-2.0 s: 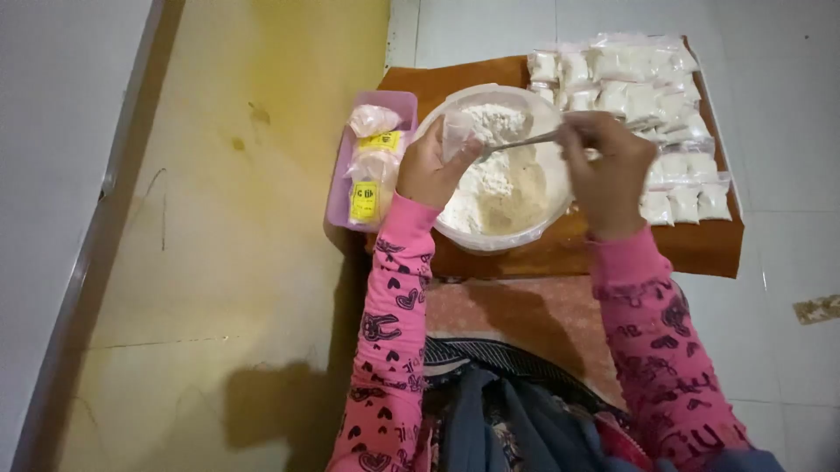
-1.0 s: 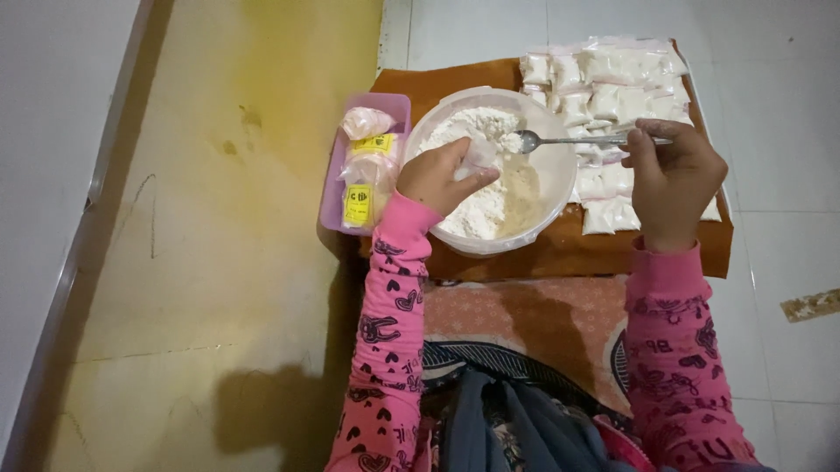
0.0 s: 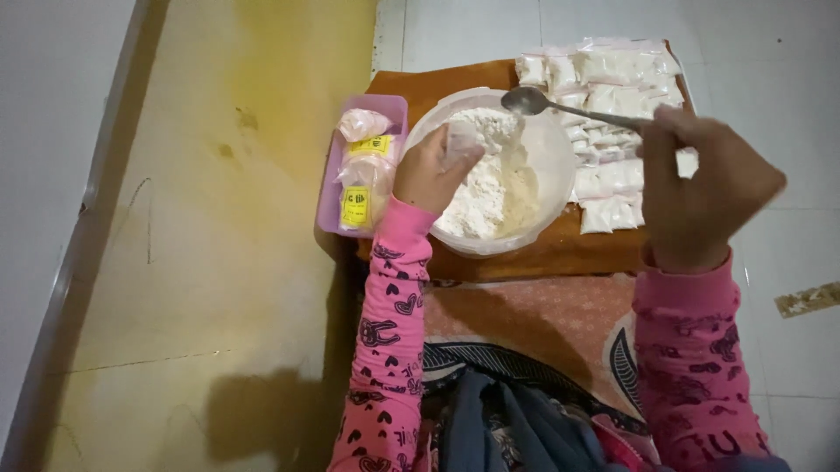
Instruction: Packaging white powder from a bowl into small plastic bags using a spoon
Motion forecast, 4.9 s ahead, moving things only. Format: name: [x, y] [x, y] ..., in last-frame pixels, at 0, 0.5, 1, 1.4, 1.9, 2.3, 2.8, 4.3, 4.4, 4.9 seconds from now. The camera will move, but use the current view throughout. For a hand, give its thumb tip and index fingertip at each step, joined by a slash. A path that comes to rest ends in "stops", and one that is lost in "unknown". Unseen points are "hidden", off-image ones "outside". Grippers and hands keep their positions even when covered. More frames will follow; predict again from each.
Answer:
metal spoon: [591, 114] [500, 138] [507, 155] [516, 147] [511, 150] [509, 158] [505, 162] [500, 146] [502, 145] [504, 152]
left hand: [477, 151]/[447, 128] [481, 149]/[463, 144] [482, 142]/[471, 134] [478, 136]/[469, 132] [481, 136]/[473, 131] [481, 141]/[471, 127] [491, 147]/[472, 128] [484, 138]/[452, 106] [483, 139]/[446, 110] [484, 143]/[462, 122]
right hand: [654, 105]/[658, 113] [517, 115]/[516, 110] [533, 118]/[528, 113] [537, 117]/[530, 110] [524, 126]/[523, 120] [516, 135]/[520, 130] [507, 139]/[512, 139] [513, 121]/[513, 128] [521, 115]/[517, 124] [525, 117]/[519, 127]

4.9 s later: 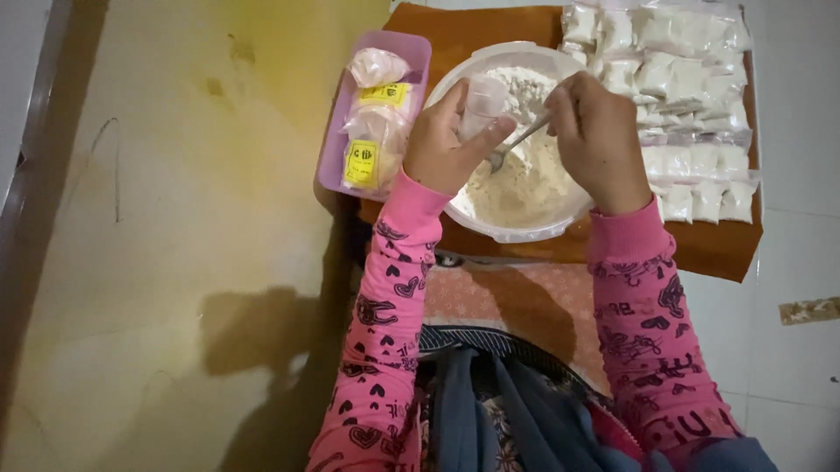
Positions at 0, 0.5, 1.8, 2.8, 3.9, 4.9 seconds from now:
metal spoon: [528, 132] [612, 114] [580, 135] [527, 134] [626, 125] [597, 125]
small clear plastic bag: [482, 108] [493, 111] [494, 135] [480, 104] [478, 101] [498, 130]
left hand: [510, 124]/[486, 93] [514, 129]/[477, 88] [523, 145]/[497, 123] [507, 116]/[502, 100] [505, 116]/[492, 81] [525, 148]/[499, 130]
right hand: [559, 94]/[550, 105] [692, 78]/[673, 85] [633, 127]/[631, 135] [550, 117]/[551, 119] [716, 101]/[691, 108] [660, 101]/[644, 111]

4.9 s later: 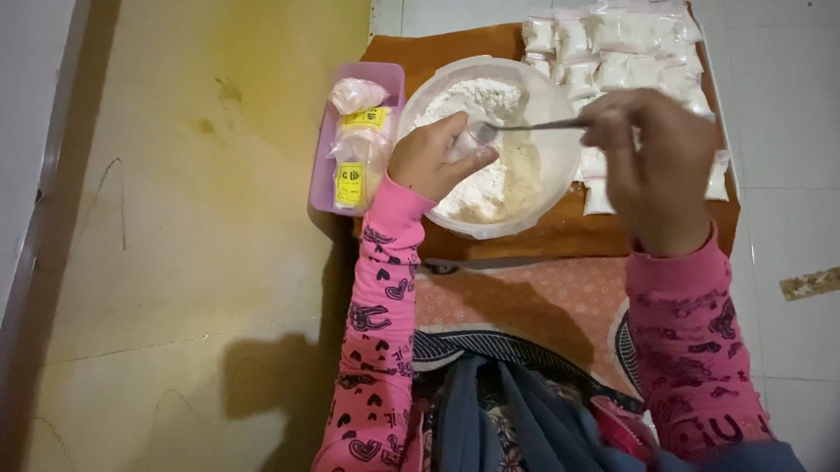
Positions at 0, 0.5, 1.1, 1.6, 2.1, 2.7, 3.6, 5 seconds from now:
metal spoon: [551, 125] [603, 85] [511, 129] [494, 144] [494, 145] [596, 108] [565, 127] [501, 145]
small clear plastic bag: [467, 139] [454, 118] [448, 114] [447, 116] [445, 118] [472, 130] [475, 142] [473, 128]
left hand: [493, 153]/[470, 139] [473, 130]/[467, 120] [472, 127]/[470, 120] [469, 127]/[467, 122] [471, 129]/[466, 118] [489, 148]/[462, 113] [500, 159]/[466, 150] [491, 143]/[470, 147]
right hand: [603, 98]/[591, 109] [679, 66]/[661, 73] [535, 111]/[528, 118] [514, 131]/[510, 134] [514, 125]/[513, 129] [665, 80]/[656, 82] [619, 102]/[615, 109] [511, 130]/[513, 140]

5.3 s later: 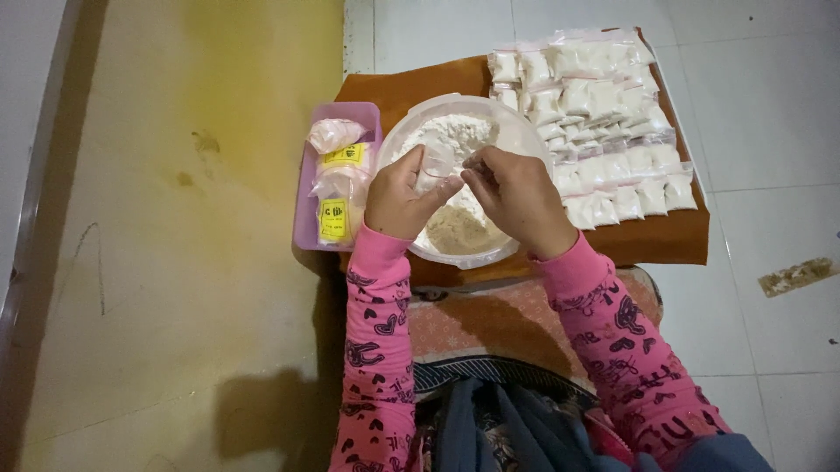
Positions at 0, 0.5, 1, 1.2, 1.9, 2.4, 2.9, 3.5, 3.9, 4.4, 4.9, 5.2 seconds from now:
metal spoon: [469, 174] [465, 180] [466, 180] [467, 181] [471, 173] [475, 163] [562, 131] [536, 143] [493, 171] [485, 140] [476, 158] [476, 165]
small clear plastic bag: [437, 165] [435, 165] [436, 163] [437, 164] [430, 165] [409, 165] [426, 168] [438, 173] [425, 165] [414, 160] [425, 149] [417, 141]
left hand: [454, 179]/[435, 184] [454, 182]/[435, 187] [454, 181]/[436, 185] [453, 178]/[434, 187] [446, 178]/[432, 176] [432, 173]/[429, 158] [449, 180]/[419, 181] [457, 188]/[425, 184] [448, 176]/[426, 173] [426, 162]/[435, 173] [441, 161]/[421, 132] [436, 155]/[412, 134]
right hand: [470, 172]/[474, 172] [470, 177]/[472, 180] [474, 171]/[475, 174] [475, 168]/[476, 174] [486, 155]/[486, 164] [511, 139]/[501, 152] [628, 105]/[619, 112] [591, 114]/[584, 118] [537, 171]/[534, 183] [510, 120]/[503, 124] [497, 133]/[495, 139] [496, 137]/[496, 146]

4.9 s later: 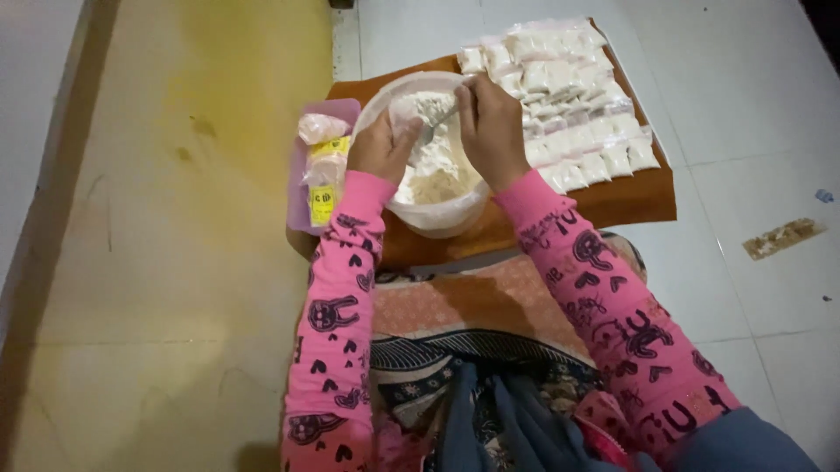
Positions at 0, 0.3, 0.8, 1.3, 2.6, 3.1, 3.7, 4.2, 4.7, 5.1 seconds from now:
metal spoon: [445, 115] [445, 121] [452, 118] [444, 128] [445, 122] [451, 110] [444, 115] [438, 128] [441, 117] [467, 84]
small clear plastic bag: [402, 118] [395, 114] [390, 110] [389, 108] [387, 108] [384, 107] [390, 108] [390, 108] [390, 108] [395, 112]
left hand: [415, 124]/[399, 107] [411, 120]/[392, 112] [406, 111]/[391, 124] [408, 111]/[392, 127] [405, 109]/[394, 118] [403, 106]/[395, 116] [408, 110]/[393, 119] [407, 109]/[392, 114] [408, 109]/[391, 108] [410, 121]/[383, 103]
right hand: [460, 89]/[460, 97] [460, 92]/[461, 102] [467, 88]/[465, 97] [453, 94]/[457, 107] [458, 89]/[461, 102] [476, 79]/[471, 88] [458, 89]/[459, 95] [449, 97]/[453, 107] [465, 83]/[464, 95] [512, 53]/[498, 57]

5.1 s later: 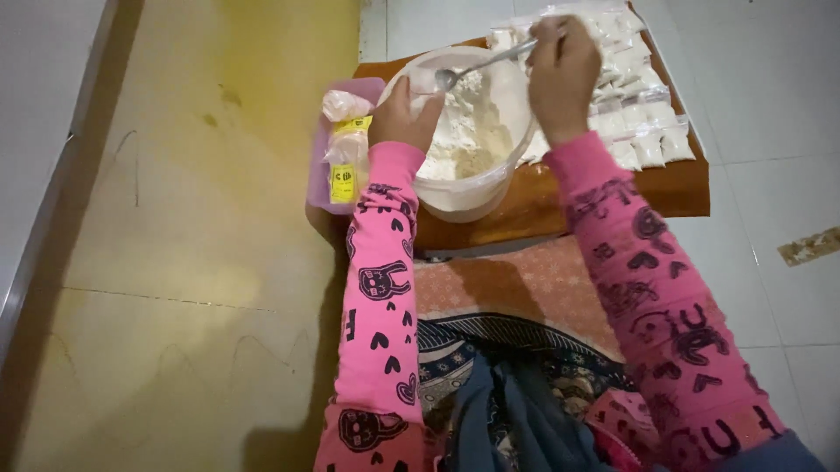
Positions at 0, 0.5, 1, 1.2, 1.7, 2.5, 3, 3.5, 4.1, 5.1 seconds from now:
metal spoon: [497, 58] [512, 36] [486, 58] [518, 38] [473, 102] [472, 104] [492, 81] [499, 57] [515, 57] [466, 118]
small clear plastic bag: [421, 88] [438, 94] [431, 92] [423, 87] [421, 87] [419, 86] [429, 95] [440, 102] [424, 92] [426, 93]
left hand: [437, 97]/[408, 79] [450, 105]/[431, 98] [439, 98]/[431, 106] [438, 93]/[430, 84] [442, 84]/[430, 100] [440, 84]/[429, 85] [450, 98]/[414, 82] [461, 111]/[436, 109] [436, 92]/[417, 82] [449, 97]/[428, 86]
right hand: [547, 24]/[532, 29] outside [509, 47]/[506, 52] outside/[547, 15] [487, 71]/[491, 81] [500, 67]/[493, 79] [531, 44]/[521, 55] [534, 13]/[524, 28] [545, 26]/[540, 37] [480, 91]/[485, 99]

